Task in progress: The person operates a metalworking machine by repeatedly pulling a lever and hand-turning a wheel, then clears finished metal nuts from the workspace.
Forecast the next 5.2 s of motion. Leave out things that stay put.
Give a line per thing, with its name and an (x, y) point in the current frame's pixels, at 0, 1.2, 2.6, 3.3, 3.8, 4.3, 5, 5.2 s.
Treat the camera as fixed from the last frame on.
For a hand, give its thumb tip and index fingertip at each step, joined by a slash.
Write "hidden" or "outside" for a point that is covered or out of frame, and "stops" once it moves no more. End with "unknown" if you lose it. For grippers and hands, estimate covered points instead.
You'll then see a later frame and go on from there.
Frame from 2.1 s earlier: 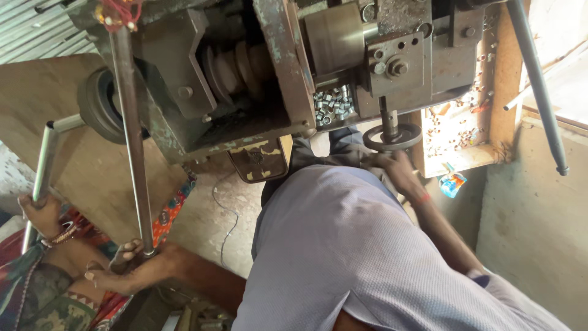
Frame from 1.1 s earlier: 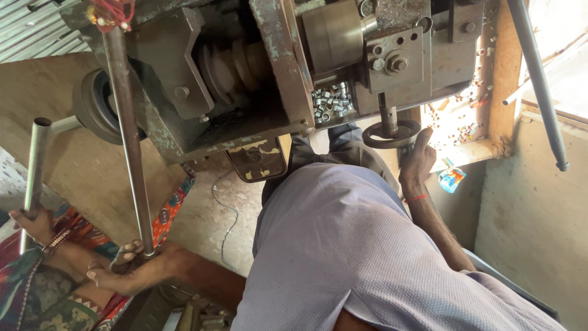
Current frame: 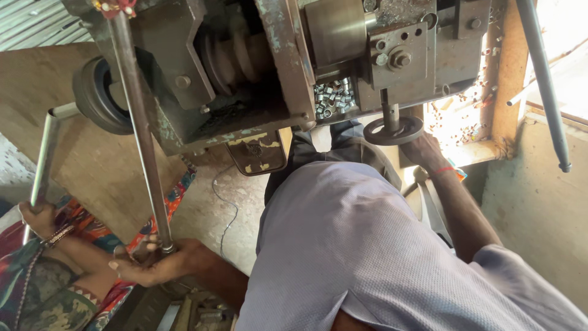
left hand: (152, 242)/(117, 262) (93, 267)/(93, 246) (113, 265)/(93, 257) (92, 264)/(89, 247) (96, 265)/(97, 246) (96, 264)/(89, 245) (134, 255)/(112, 257) (124, 257)/(107, 252)
right hand: (385, 131)/(389, 116) (431, 129)/(402, 145) (367, 145)/(372, 143) (414, 132)/(395, 138) (433, 131)/(408, 149) (403, 138)/(397, 142) (357, 139)/(358, 141) (359, 134)/(362, 137)

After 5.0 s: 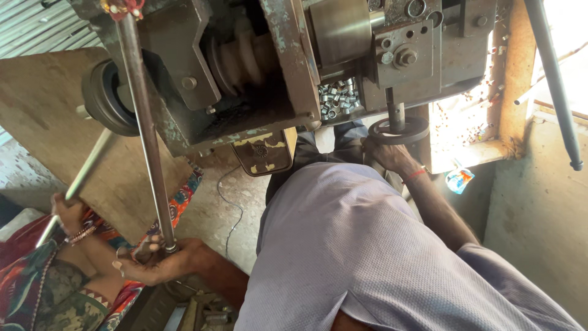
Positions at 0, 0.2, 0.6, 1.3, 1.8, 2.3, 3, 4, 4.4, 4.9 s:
long steel lever: (148, 133) (144, 134) (143, 134) (135, 132) stops
left hand: (141, 256)/(120, 258) (131, 258)/(115, 253) (114, 265)/(118, 246) (94, 267)/(101, 250) (110, 259)/(98, 251) (114, 259)/(102, 251) (103, 267)/(101, 246) (99, 267)/(106, 246) (99, 266)/(99, 244) (100, 266)/(98, 244)
right hand: (362, 140)/(363, 141) (364, 135)/(367, 137) (369, 137)/(368, 132) (365, 144)/(367, 147) (378, 145)/(376, 152) (438, 130)/(406, 145) (387, 133)/(390, 137) (402, 138)/(398, 133) (416, 134)/(396, 138) (439, 129)/(414, 152)

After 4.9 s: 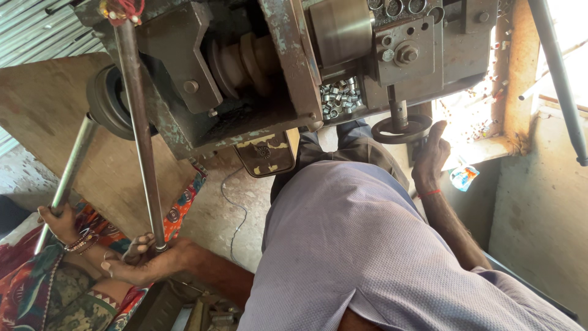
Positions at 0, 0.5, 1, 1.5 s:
left hand: (107, 269)/(105, 247) (106, 267)/(106, 248) (138, 262)/(129, 253) (129, 268)/(126, 250)
right hand: (442, 126)/(417, 150) (416, 133)/(409, 141) (392, 133)/(398, 116) (378, 132)/(381, 127)

